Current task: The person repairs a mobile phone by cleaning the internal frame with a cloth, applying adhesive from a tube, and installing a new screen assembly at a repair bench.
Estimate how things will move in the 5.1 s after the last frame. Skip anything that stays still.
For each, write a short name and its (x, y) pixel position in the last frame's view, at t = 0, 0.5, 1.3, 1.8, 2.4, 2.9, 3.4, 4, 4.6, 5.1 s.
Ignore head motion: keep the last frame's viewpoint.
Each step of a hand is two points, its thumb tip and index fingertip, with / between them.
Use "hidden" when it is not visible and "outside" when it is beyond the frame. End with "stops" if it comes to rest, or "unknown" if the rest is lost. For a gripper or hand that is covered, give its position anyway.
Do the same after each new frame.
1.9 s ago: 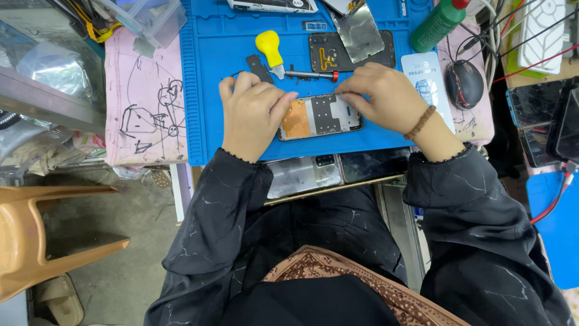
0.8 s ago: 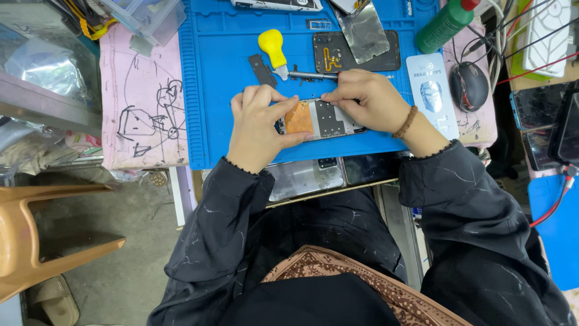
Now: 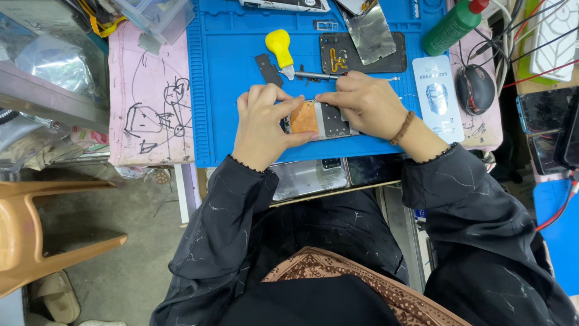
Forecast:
thin metal scraper blade: (317, 101) (303, 87) (309, 102) (297, 104) (297, 103) (287, 102) (311, 92) (304, 103) (309, 99) hidden
left hand: (315, 140)/(302, 104) (312, 138)/(301, 104) (313, 137)/(292, 104) (313, 139)/(293, 106) (312, 139)/(273, 67) (313, 135)/(268, 65) (290, 109)/(282, 81) (284, 105)/(280, 82) (284, 108)/(281, 84) (305, 136)/(285, 89)
right hand: (339, 105)/(320, 98) (327, 92)/(306, 83) (318, 104)/(314, 101) (309, 107)/(303, 104) (305, 107)/(298, 101) (295, 106)/(290, 99) (306, 101)/(301, 85) (309, 98)/(309, 93) (318, 102)/(312, 98) (313, 111)/(310, 105)

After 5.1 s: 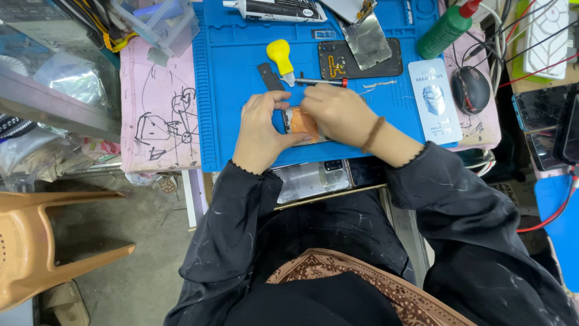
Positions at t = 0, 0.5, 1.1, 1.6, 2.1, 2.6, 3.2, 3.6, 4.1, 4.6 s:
phone internal frame with copper patch: (321, 127) (319, 129) (326, 123) (324, 123) (329, 119) (330, 119) (332, 107) (327, 115) (331, 119) (332, 120)
thin metal scraper blade: hidden hidden (329, 101) (296, 108) (382, 69) (386, 94) (389, 99) (376, 85) (383, 92) (360, 102)
left hand: (309, 139)/(288, 95) (309, 140)/(286, 90) (310, 138)/(284, 85) (312, 148)/(285, 81) (307, 129)/(287, 85) (315, 146)/(297, 103) (302, 115)/(301, 104) (298, 111)/(295, 94) (321, 147)/(310, 102) (323, 144)/(314, 113)
right hand: (315, 115)/(312, 109) (309, 117)/(308, 112) (321, 112)/(322, 100) (298, 109)/(298, 104) (373, 79)/(380, 86) (379, 100)/(379, 88) (381, 107)/(377, 97) (372, 95)/(372, 101) (372, 99)/(389, 96) (368, 107)/(363, 102)

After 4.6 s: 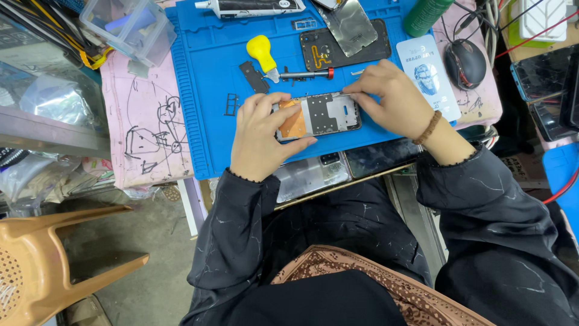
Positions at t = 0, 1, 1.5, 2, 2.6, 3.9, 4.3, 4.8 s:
thin metal scraper blade: (344, 93) (334, 95) (323, 96) (352, 90) (353, 91) (354, 91) (351, 91) (347, 90)
right hand: (353, 98)/(347, 94) (345, 100)/(337, 96) (338, 98)/(330, 94) (360, 93)/(350, 87) (360, 93)/(352, 87) (367, 93)/(353, 86) (363, 94)/(351, 86) (361, 95)/(351, 89)

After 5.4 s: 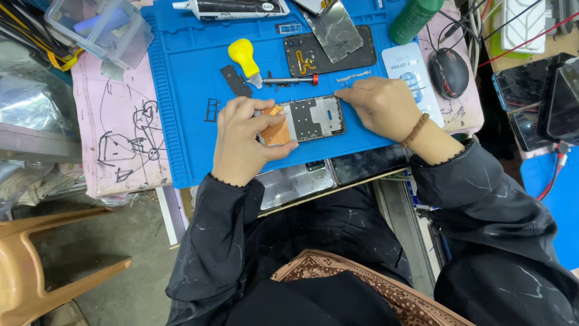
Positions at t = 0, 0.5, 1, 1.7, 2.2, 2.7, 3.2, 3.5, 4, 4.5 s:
right hand: (355, 101)/(339, 93) (354, 100)/(341, 94) (345, 98)/(335, 94) (348, 101)/(343, 96) (350, 101)/(340, 96) (340, 98)/(334, 93) (345, 100)/(335, 94) (341, 100)/(333, 96) (345, 95)/(326, 89) (349, 99)/(336, 88)

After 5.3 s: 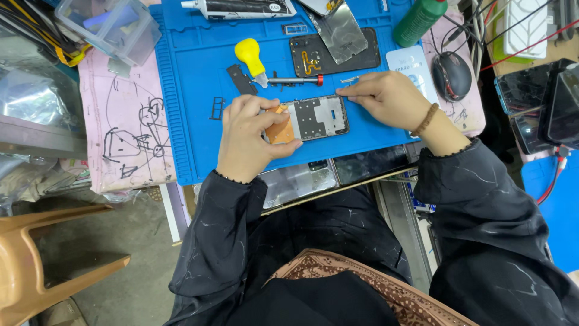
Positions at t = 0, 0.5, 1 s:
thin metal scraper blade: (341, 95) (305, 98) (289, 101)
right hand: (351, 100)/(336, 92) (328, 102)/(312, 95) (310, 104)/(296, 98)

